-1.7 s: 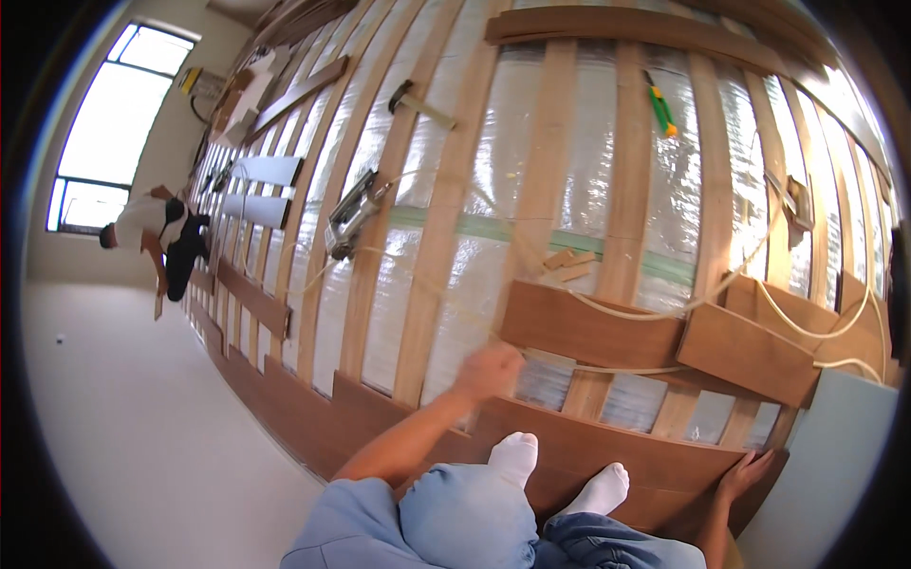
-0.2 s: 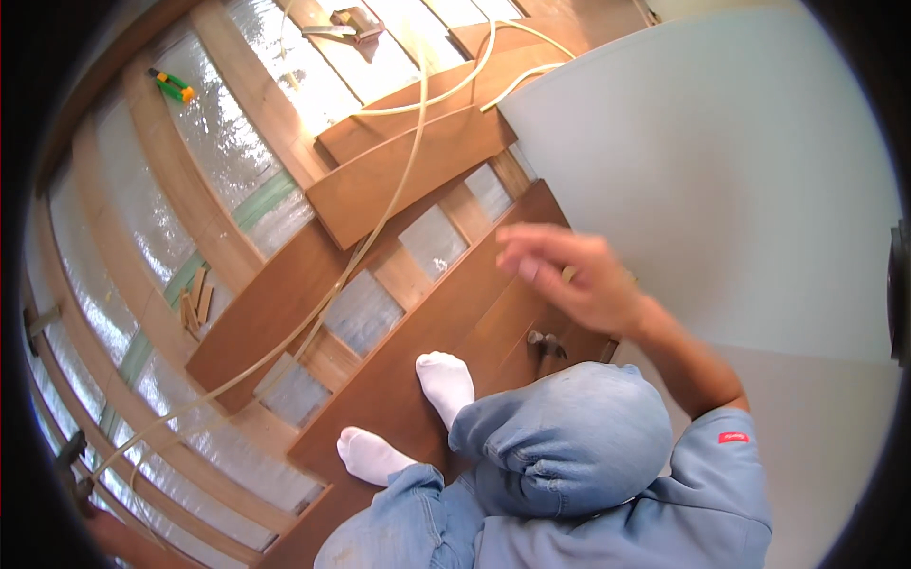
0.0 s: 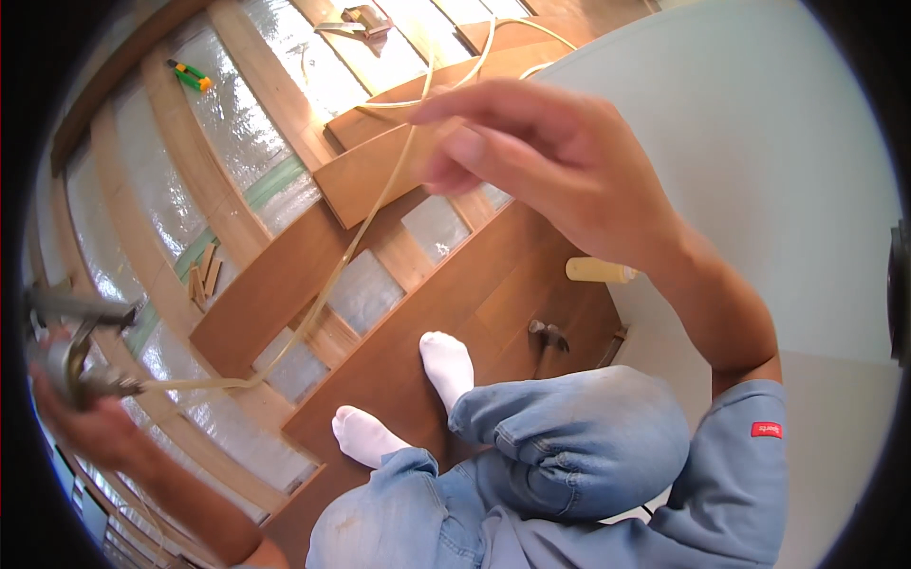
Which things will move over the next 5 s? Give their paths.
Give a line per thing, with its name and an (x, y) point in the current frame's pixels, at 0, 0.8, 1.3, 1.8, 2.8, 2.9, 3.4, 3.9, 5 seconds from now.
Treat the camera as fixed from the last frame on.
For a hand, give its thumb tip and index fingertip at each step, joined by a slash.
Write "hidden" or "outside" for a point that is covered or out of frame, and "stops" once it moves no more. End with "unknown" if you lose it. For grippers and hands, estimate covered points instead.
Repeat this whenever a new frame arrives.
silver pneumatic nail gun: (74, 349) (574, 162) (526, 194) (512, 195) (529, 189) (536, 186) (569, 166) (572, 164) (481, 229)
pale yellow air hose: (349, 256) (394, 322) (444, 305) (439, 252) (438, 239) (434, 229) (428, 122) (418, 95) (532, 129)
left hand: (70, 372)/(47, 361) (404, 384)/(402, 363) (402, 429)/(402, 409) (402, 430)/(401, 410) (402, 436)/(400, 415) (402, 435)/(401, 415) (400, 437)/(398, 420) (401, 435)/(397, 419) (401, 431)/(402, 413)
right hand: (457, 132)/(424, 116) (577, 173)/(572, 170) (530, 205)/(536, 208) (516, 206)/(527, 204) (532, 198)/(545, 197) (538, 192)/(550, 191) (566, 169)/(574, 173) (567, 169)/(576, 170) (496, 235)/(502, 241)

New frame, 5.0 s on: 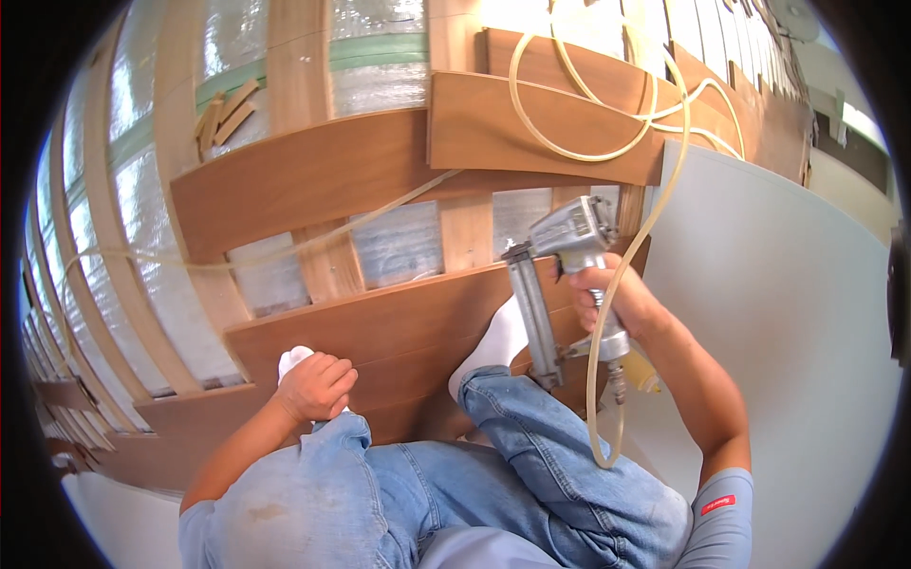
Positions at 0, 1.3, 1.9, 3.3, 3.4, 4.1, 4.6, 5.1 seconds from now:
silver pneumatic nail gun: (572, 270) (529, 277) (617, 271) (436, 318) (388, 319) (251, 298) (144, 333) (112, 337)
pale yellow air hose: (669, 185) (648, 193) (683, 214) (551, 245) (544, 232) (456, 347) (473, 196) (375, 176)
left hand: (340, 392)/(352, 377) (344, 390)/(349, 379) (282, 343)/(283, 326) (257, 327)/(251, 323) (251, 331)/(246, 324) (262, 331)/(263, 321) (169, 347)/(177, 333) (144, 337)/(149, 340)
right hand: (575, 277)/(576, 287) (526, 288)/(539, 298) (613, 286)/(614, 289) (451, 330)/(443, 325) (398, 344)/(392, 332) (245, 370)/(256, 356) (563, 415)/(565, 397) (550, 417)/(561, 401)

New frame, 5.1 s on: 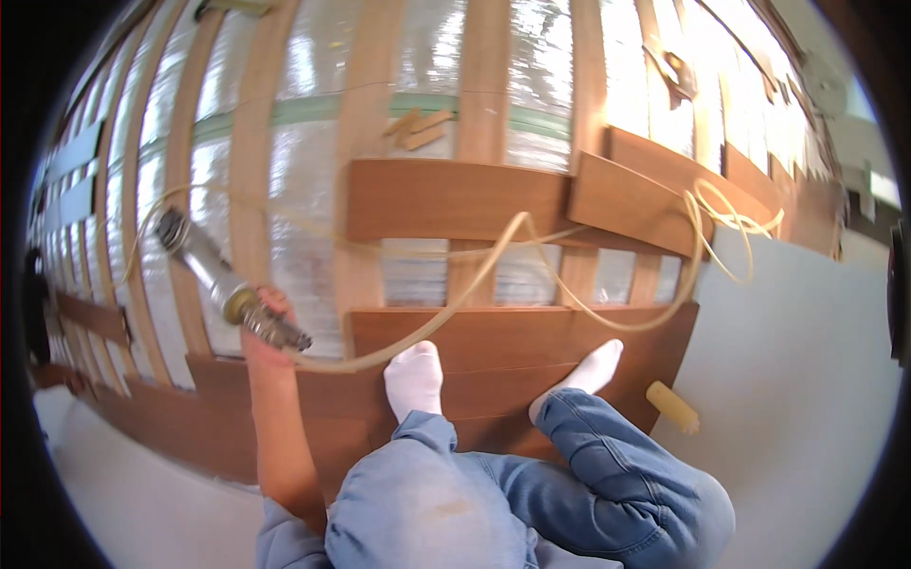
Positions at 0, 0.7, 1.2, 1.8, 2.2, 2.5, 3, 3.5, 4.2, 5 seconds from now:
silver pneumatic nail gun: (214, 273) (221, 241) (212, 245) (231, 252) (223, 251) (230, 246) (324, 247) (344, 329) (347, 359) (346, 333)
pale yellow air hose: (520, 218) (482, 196) (470, 180) (493, 241) (476, 215) (447, 214) (505, 335) (479, 438) (457, 428) (461, 402)
claw hammer with wooden handle and yellow end: hidden (552, 302) (382, 253) (382, 264) (435, 116) (422, 82) (420, 120) stops
left hand: (251, 288)/(257, 292) (245, 262)/(251, 257) (234, 267)/(244, 258) (240, 262)/(250, 273) (238, 267)/(248, 266) (246, 265)/(254, 274) (342, 292)/(339, 291) (416, 405)/(408, 381) (416, 397)/(405, 372) (411, 394)/(402, 371)
right hand: (604, 451)/(614, 438) (573, 328)/(570, 297) (413, 262)/(415, 237) (408, 269)/(412, 246) (407, 109)/(426, 104) (427, 80)/(437, 67) (325, 270)/(338, 233) (357, 355)/(361, 339) (361, 379)/(364, 372) (359, 350)/(363, 343)

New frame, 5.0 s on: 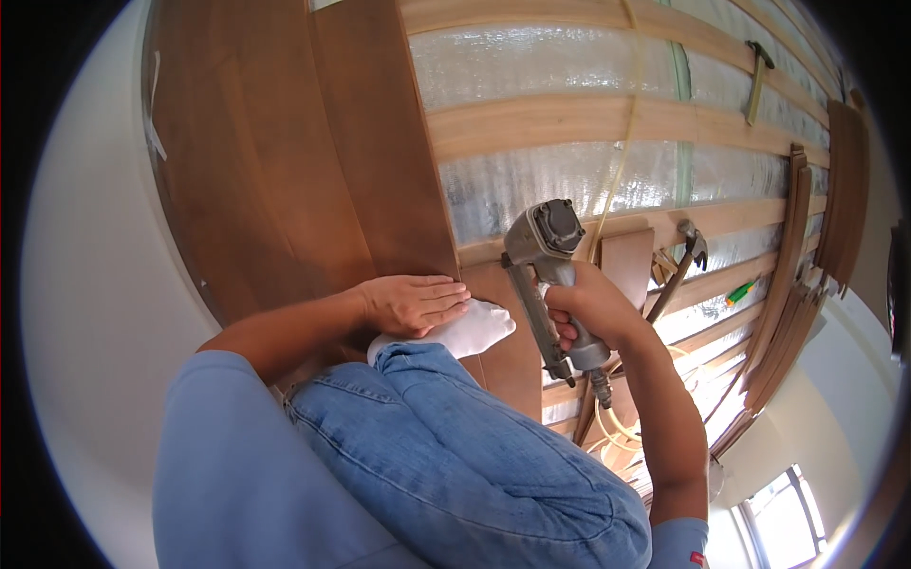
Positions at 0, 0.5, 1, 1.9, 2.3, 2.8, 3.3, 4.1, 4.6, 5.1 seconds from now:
silver pneumatic nail gun: (552, 277) (570, 278) (573, 295) (505, 289) (619, 304) (572, 319) (563, 319) (563, 381) (558, 384) (587, 411)
pale yellow air hose: (618, 438) (619, 438) (590, 456) (597, 445) (587, 443) (624, 390) (624, 393) (591, 415) (587, 417) (590, 432)
left hand: (433, 318)/(465, 305) (434, 319)/(463, 305) (432, 316)/(466, 300) (427, 326)/(461, 304) (422, 320)/(453, 305) (511, 350)/(495, 325) (502, 339)/(493, 323) (521, 409)/(494, 406) (519, 413)/(490, 411) (523, 393)/(507, 386)
right hand: (551, 304)/(541, 294) (564, 296)/(582, 310) (566, 316)/(568, 320) (501, 313)/(501, 309) (620, 317)/(605, 292) (579, 327)/(567, 307) (574, 314)/(569, 322) (571, 384)/(565, 385) (567, 392)/(564, 397) (579, 416)/(575, 423)

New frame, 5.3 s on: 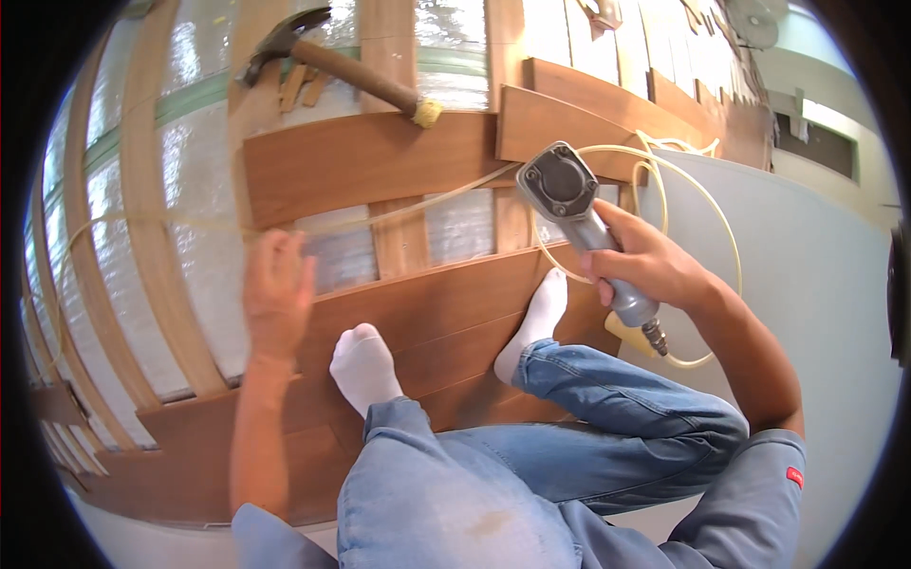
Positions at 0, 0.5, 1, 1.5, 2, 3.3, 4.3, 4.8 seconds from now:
silver pneumatic nail gun: (587, 228) (665, 172) outside outside outside stops
pale yellow air hose: (655, 159) (432, 214) (403, 87) (620, 97) (632, 154) stops
yellow glue squeeze bottle: (631, 334) (631, 334) (631, 334) (631, 334) (631, 334) (675, 252) (669, 238) (646, 238)
short brown floorboard: (572, 134) (572, 134) (572, 134) (572, 134) (596, 123) (436, 251) stops
left hand: (314, 265)/(307, 243) (274, 259)/(280, 244) (234, 53)/(236, 41) (430, 77)/(417, 66) (447, 58)/(453, 56) (296, 261)/(273, 276) (281, 273)/(264, 297) (280, 269)/(266, 297)
right hand: (584, 265)/(566, 231) (675, 214)/(674, 135) outside outside outside (663, 251)/(656, 252) (651, 233)/(647, 236) (628, 237)/(619, 237)

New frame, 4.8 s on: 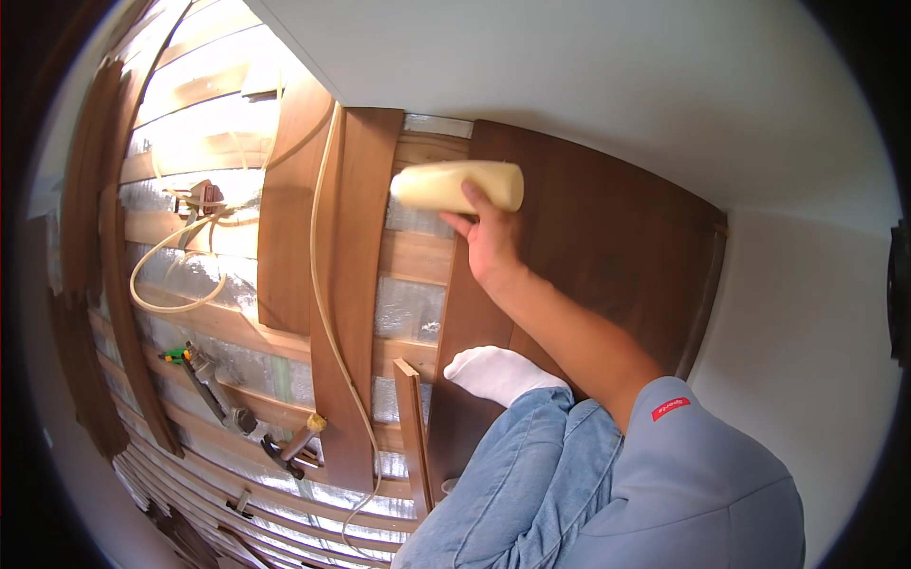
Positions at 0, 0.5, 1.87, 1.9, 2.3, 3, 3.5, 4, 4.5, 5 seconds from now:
yellow glue squeeze bottle: (458, 186) (436, 266) (370, 225) (373, 225) (343, 468) (374, 509) (349, 385) (371, 420) (399, 514) (378, 397)
short brown floorboard: (413, 434) (419, 441) (427, 419) (424, 421) (401, 429) (401, 412) (398, 402) stops
left hand: (391, 502)/(409, 502) (406, 514)/(425, 511) (420, 504)/(435, 502) (418, 502)/(434, 502) (400, 469)/(413, 476) (401, 458)/(410, 466) (401, 464)/(408, 473) (399, 462)/(408, 471) (401, 459)/(411, 463) (400, 464)/(410, 471)
right hand: (467, 186)/(476, 174) (443, 266)/(446, 250) (385, 179)/(379, 160) (389, 169)/(378, 154) (385, 454)/(331, 401) (399, 484)/(371, 479) (409, 357)/(346, 335) (428, 397)/(369, 385) (427, 498)/(401, 508) (433, 374)/(382, 369)

